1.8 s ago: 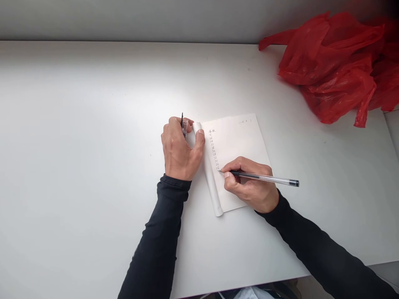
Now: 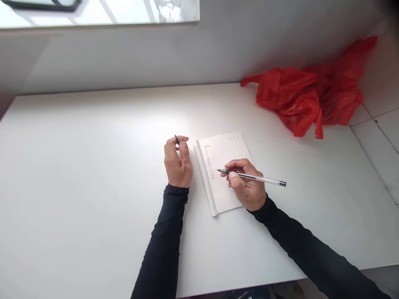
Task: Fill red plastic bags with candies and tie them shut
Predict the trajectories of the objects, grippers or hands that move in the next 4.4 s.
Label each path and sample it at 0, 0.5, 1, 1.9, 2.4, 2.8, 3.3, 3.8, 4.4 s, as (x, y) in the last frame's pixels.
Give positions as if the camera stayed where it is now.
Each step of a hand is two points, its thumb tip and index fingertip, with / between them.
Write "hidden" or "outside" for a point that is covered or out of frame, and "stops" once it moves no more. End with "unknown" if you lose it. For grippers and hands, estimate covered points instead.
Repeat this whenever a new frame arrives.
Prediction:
clear ballpoint pen: (252, 177) (302, 206) (305, 257) (322, 161) (345, 167) (380, 176) stops
pen cap with black clip: (177, 141) (242, 216) (260, 266) (315, 173) (336, 177) (366, 184) stops
red plastic bag of candies: (302, 113) (302, 113) (302, 113) (302, 113) (308, 112) (297, 282) (279, 273) (290, 268) (283, 273)
left hand: (185, 146)/(189, 145) (252, 244)/(265, 231) outside/(290, 291) (218, 247)/(208, 224) (212, 246)/(204, 226) (268, 270)/(265, 244) (260, 287)/(260, 277) (271, 289)/(287, 291) (240, 288)/(245, 280)
right hand: (231, 173)/(228, 170) (291, 225)/(285, 230) outside (327, 160)/(338, 173) (316, 110)/(312, 108) (353, 266)/(329, 262) (313, 278)/(311, 271) (342, 275)/(339, 278) (352, 281)/(345, 281)

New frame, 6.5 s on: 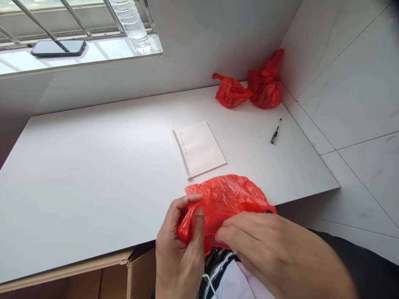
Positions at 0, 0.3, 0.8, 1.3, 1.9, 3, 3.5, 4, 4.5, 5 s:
red plastic bag of candies: (224, 203) (215, 195) (223, 202) (223, 199) (221, 197) (220, 196) (216, 198) (217, 202) (218, 200) (220, 199)
left hand: (204, 207)/(199, 201) (208, 202)/(193, 197) (203, 189)/(202, 215) (201, 189)/(202, 210) (200, 186)/(207, 201) (198, 185)/(206, 188) (191, 185)/(199, 185) (195, 193)/(198, 187) (194, 191)/(200, 185) (196, 190)/(203, 187)
right hand: (245, 240)/(236, 242) (235, 194)/(230, 180) (234, 195)/(231, 188) (246, 183)/(239, 185) (240, 186)/(244, 189) (221, 180)/(220, 181) (221, 189)/(216, 188) (218, 200)/(209, 199) (227, 192)/(222, 183) (224, 187)/(227, 184)

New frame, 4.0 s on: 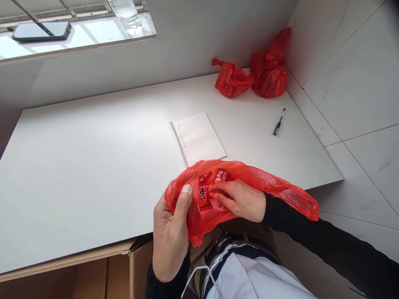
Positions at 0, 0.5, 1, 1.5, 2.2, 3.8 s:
left hand: (190, 187)/(195, 181) (190, 185)/(196, 178) (192, 184)/(200, 181) (192, 180)/(198, 174) (192, 180)/(198, 173) (193, 179)/(200, 175)
right hand: (216, 194)/(208, 192) (225, 185)/(221, 176) (223, 180)/(226, 177) (239, 195)/(230, 189) (240, 190)/(237, 184) (226, 194)/(220, 186)

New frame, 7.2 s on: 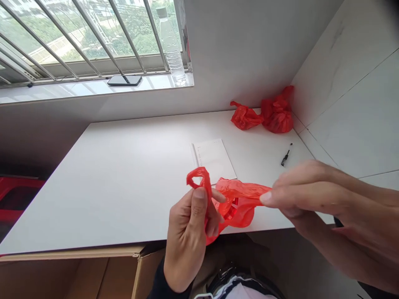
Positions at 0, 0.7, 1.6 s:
red plastic bag of candies: (234, 206) (221, 209) (218, 211)
left hand: (205, 194)/(221, 200) (219, 189)/(225, 201) (192, 227)/(200, 214)

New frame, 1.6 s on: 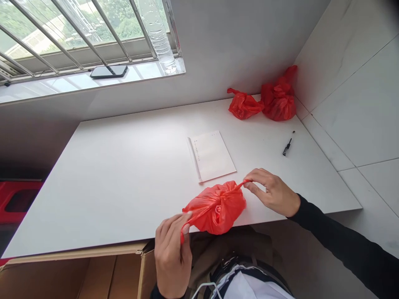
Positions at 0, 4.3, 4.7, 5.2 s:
red plastic bag of candies: (244, 105) (251, 154) (256, 180) (233, 184)
left hand: (189, 227)/(197, 213) (228, 166)/(218, 150) (244, 189)/(244, 181) (197, 191)/(196, 186)
right hand: (243, 185)/(241, 190) (259, 152)/(256, 158) (253, 187)/(244, 173) (266, 178)/(262, 178)

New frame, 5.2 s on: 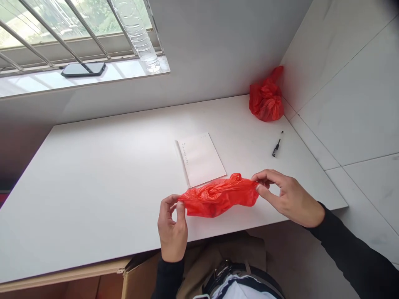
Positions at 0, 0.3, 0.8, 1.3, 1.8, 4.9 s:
red plastic bag of candies: (218, 198) (220, 202) (214, 200) (206, 205) (213, 210) hidden
left hand: (182, 203)/(181, 197) (192, 206)/(195, 201) (174, 208)/(176, 198) (181, 208)/(178, 217) (184, 224)/(187, 226) unknown
right hand: (255, 185)/(250, 185) (246, 188)/(253, 197) (257, 170)/(256, 173) (226, 210)/(220, 213) (230, 207)/(223, 190) unknown

